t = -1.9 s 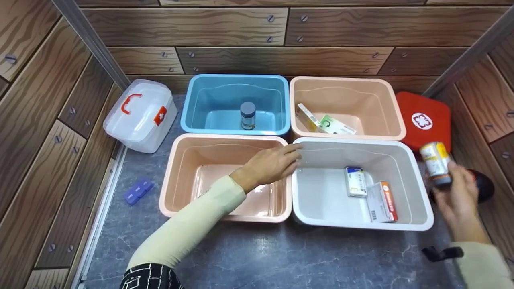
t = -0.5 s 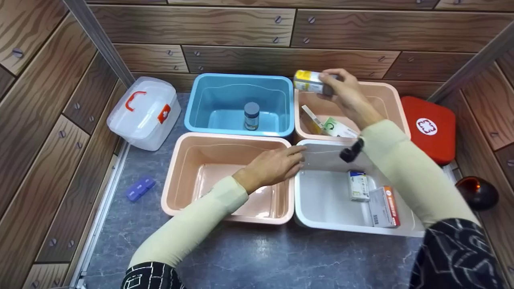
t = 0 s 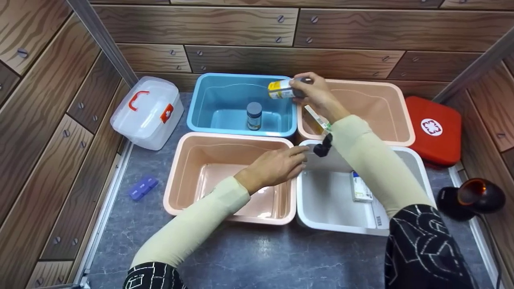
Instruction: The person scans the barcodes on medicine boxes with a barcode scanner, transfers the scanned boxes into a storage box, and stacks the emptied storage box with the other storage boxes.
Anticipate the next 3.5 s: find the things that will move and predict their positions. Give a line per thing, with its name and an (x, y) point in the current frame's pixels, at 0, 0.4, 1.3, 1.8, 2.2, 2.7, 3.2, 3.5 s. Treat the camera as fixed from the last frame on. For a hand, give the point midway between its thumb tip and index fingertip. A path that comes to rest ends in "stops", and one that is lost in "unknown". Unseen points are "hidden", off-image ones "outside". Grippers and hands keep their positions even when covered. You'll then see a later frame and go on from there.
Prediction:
yellow-labeled medicine bottle with gray cap: (288, 88) (277, 93) (275, 116) stops
right hand: (299, 87) (290, 91) (326, 118) (347, 177) (354, 195) (359, 196) (357, 188) (355, 189)

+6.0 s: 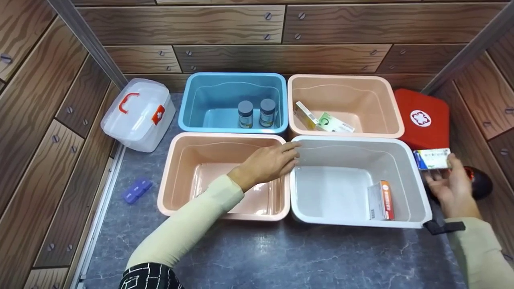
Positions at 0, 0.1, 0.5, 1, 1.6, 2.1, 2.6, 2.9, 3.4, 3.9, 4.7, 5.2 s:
small white and blue medicine box: hidden hidden hidden (432, 107) (366, 96) (355, 107) (343, 119) stops
white and red medicine box: (381, 201) (381, 201) (381, 201) (381, 201) (381, 201) (381, 201) (381, 201) (381, 201) (381, 201) (379, 200) (355, 176) (352, 155)

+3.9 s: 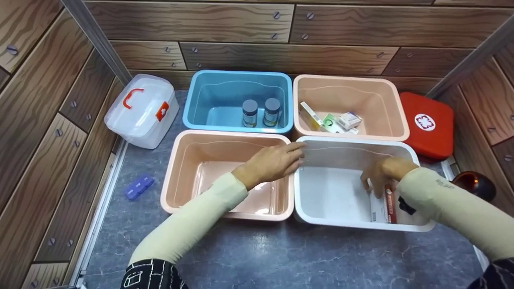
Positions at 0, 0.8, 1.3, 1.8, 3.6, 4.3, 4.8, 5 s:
white and red medicine box: (383, 203) (361, 178) (359, 157) (374, 150) hidden hidden hidden (434, 169)
right hand: (378, 197) (364, 175) (369, 153) (385, 149) unknown

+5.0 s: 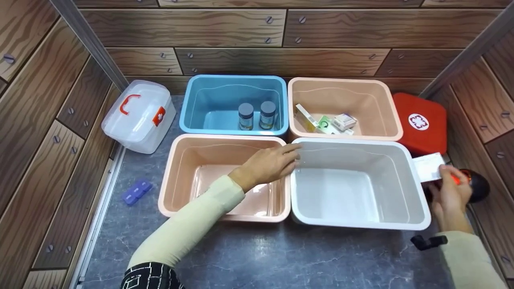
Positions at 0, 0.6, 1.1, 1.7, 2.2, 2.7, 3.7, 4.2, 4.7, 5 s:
white and red medicine box: (427, 168) (458, 117) (386, 83) (343, 101) (339, 115) stops
white plastic storage bin: (357, 184) (357, 184) (357, 184) (357, 184) (357, 184) (357, 184) (357, 184) (357, 184) (366, 178) (379, 162)
left hand: (305, 164) (305, 164) (305, 163) (304, 164) (305, 164) (305, 164) (305, 164) (305, 149) (311, 136) (311, 115)
right hand: (443, 169) (484, 112) (409, 76) (362, 99) (355, 111) (388, 117) (425, 194) (423, 198) (439, 194) (465, 179)

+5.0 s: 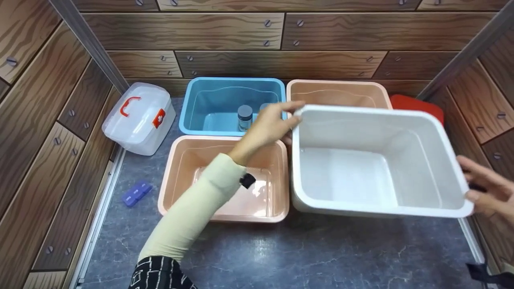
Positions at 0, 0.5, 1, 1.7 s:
white plastic storage bin: (376, 162) (335, 139) (238, 150) (216, 162)
left hand: (309, 116) (265, 87) (188, 104) (172, 123)
right hand: (462, 179) (432, 158) (333, 164) (296, 174)

